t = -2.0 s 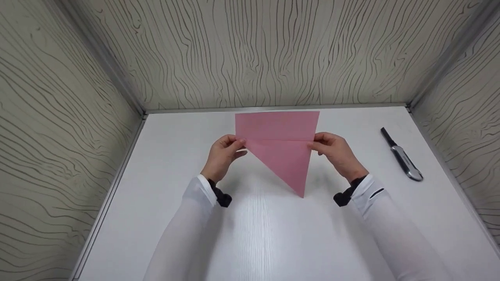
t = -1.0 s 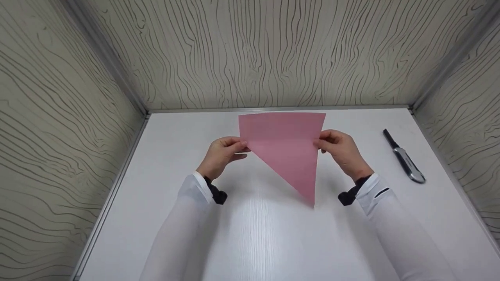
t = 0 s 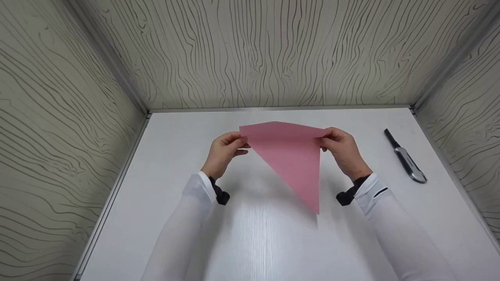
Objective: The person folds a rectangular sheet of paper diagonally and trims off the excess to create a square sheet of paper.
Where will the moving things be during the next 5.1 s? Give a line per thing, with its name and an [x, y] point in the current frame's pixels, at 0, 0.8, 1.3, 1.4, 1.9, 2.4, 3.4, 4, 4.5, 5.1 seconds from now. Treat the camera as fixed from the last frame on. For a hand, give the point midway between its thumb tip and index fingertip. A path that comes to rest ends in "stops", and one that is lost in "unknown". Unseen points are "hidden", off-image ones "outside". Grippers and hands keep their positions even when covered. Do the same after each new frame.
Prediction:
pink sheet of paper: [289, 152] [291, 160] [291, 162] [289, 163] [288, 164] [288, 163] [283, 160] stops
left hand: [253, 144] [252, 148] [254, 148] [254, 150] [258, 154] [259, 153] [256, 149] [256, 148] [258, 153] [275, 155]
right hand: [322, 144] [323, 147] [320, 149] [320, 149] [321, 149] [318, 148] [314, 152] [317, 151] [315, 152] [309, 153]

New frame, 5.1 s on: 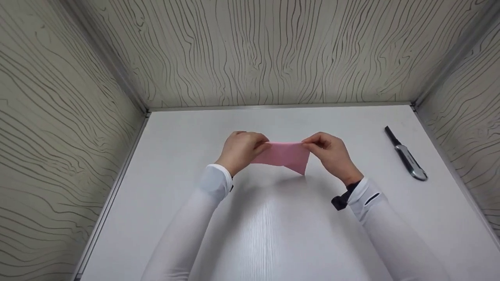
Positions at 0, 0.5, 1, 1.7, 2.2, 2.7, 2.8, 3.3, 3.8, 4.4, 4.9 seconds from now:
left hand: [274, 153] [288, 155] [296, 155] [297, 153] [295, 154] [291, 153] [292, 153] [289, 153] [286, 156] [283, 157] [280, 156]

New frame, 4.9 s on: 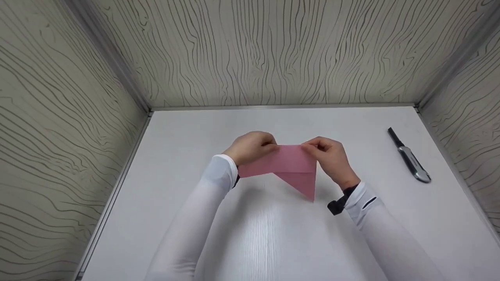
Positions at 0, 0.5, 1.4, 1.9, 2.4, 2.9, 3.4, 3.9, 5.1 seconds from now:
pink sheet of paper: [285, 163] [288, 161] [290, 161] [290, 161] [292, 161] [294, 162] [296, 162] [298, 158] [287, 162]
left hand: [283, 156] [280, 155] [273, 154] [270, 152] [267, 150] [265, 152] [264, 151] [257, 141] [274, 154]
right hand: [308, 153] [312, 151] [316, 149] [316, 149] [319, 148] [320, 148] [323, 148] [325, 148] [315, 150]

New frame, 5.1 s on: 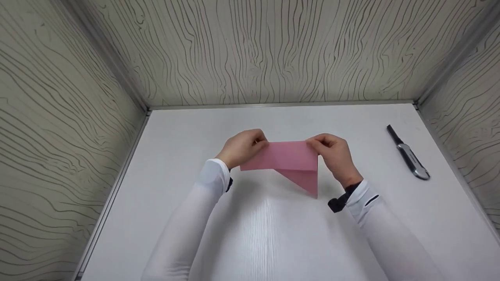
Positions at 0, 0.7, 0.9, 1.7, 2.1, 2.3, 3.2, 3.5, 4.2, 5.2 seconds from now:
pink sheet of paper: [286, 160] [292, 158] [293, 159] [292, 164] [289, 174] [288, 179] [284, 193] stops
left hand: [273, 152] [258, 151] [257, 152] [255, 154] [254, 164] [253, 170] [250, 183] [249, 181] [265, 188] [287, 202]
right hand: [313, 148] [324, 146] [325, 146] [323, 150] [317, 159] [314, 165] [308, 181] [309, 180] [301, 189] [302, 192]

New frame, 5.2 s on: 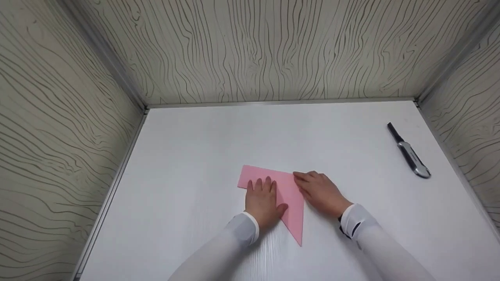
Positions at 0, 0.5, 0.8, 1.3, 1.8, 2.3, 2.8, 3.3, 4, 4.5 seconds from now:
pink sheet of paper: [281, 190] [278, 184] [278, 181] stops
black and silver utility knife: [409, 152] [409, 152] [409, 152] [409, 152] [409, 152] [409, 152] [406, 151] [395, 152] [357, 156] [340, 165]
right hand: [302, 191] [300, 199] [298, 205] [297, 207] [317, 189] [386, 162] [407, 166] [397, 169] [362, 176] [348, 187]

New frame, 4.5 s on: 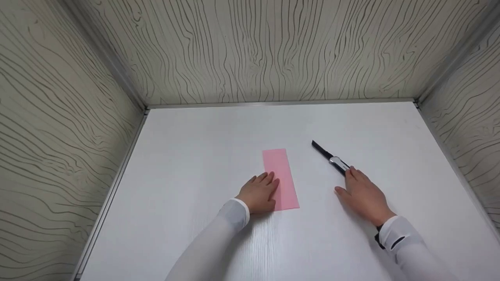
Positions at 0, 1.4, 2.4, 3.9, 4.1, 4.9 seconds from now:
black and silver utility knife: [341, 165] [335, 168] [334, 170] [334, 172] [333, 173] [330, 184]
right hand: [348, 187] [343, 178] [343, 179] [342, 181] [343, 182] [341, 193]

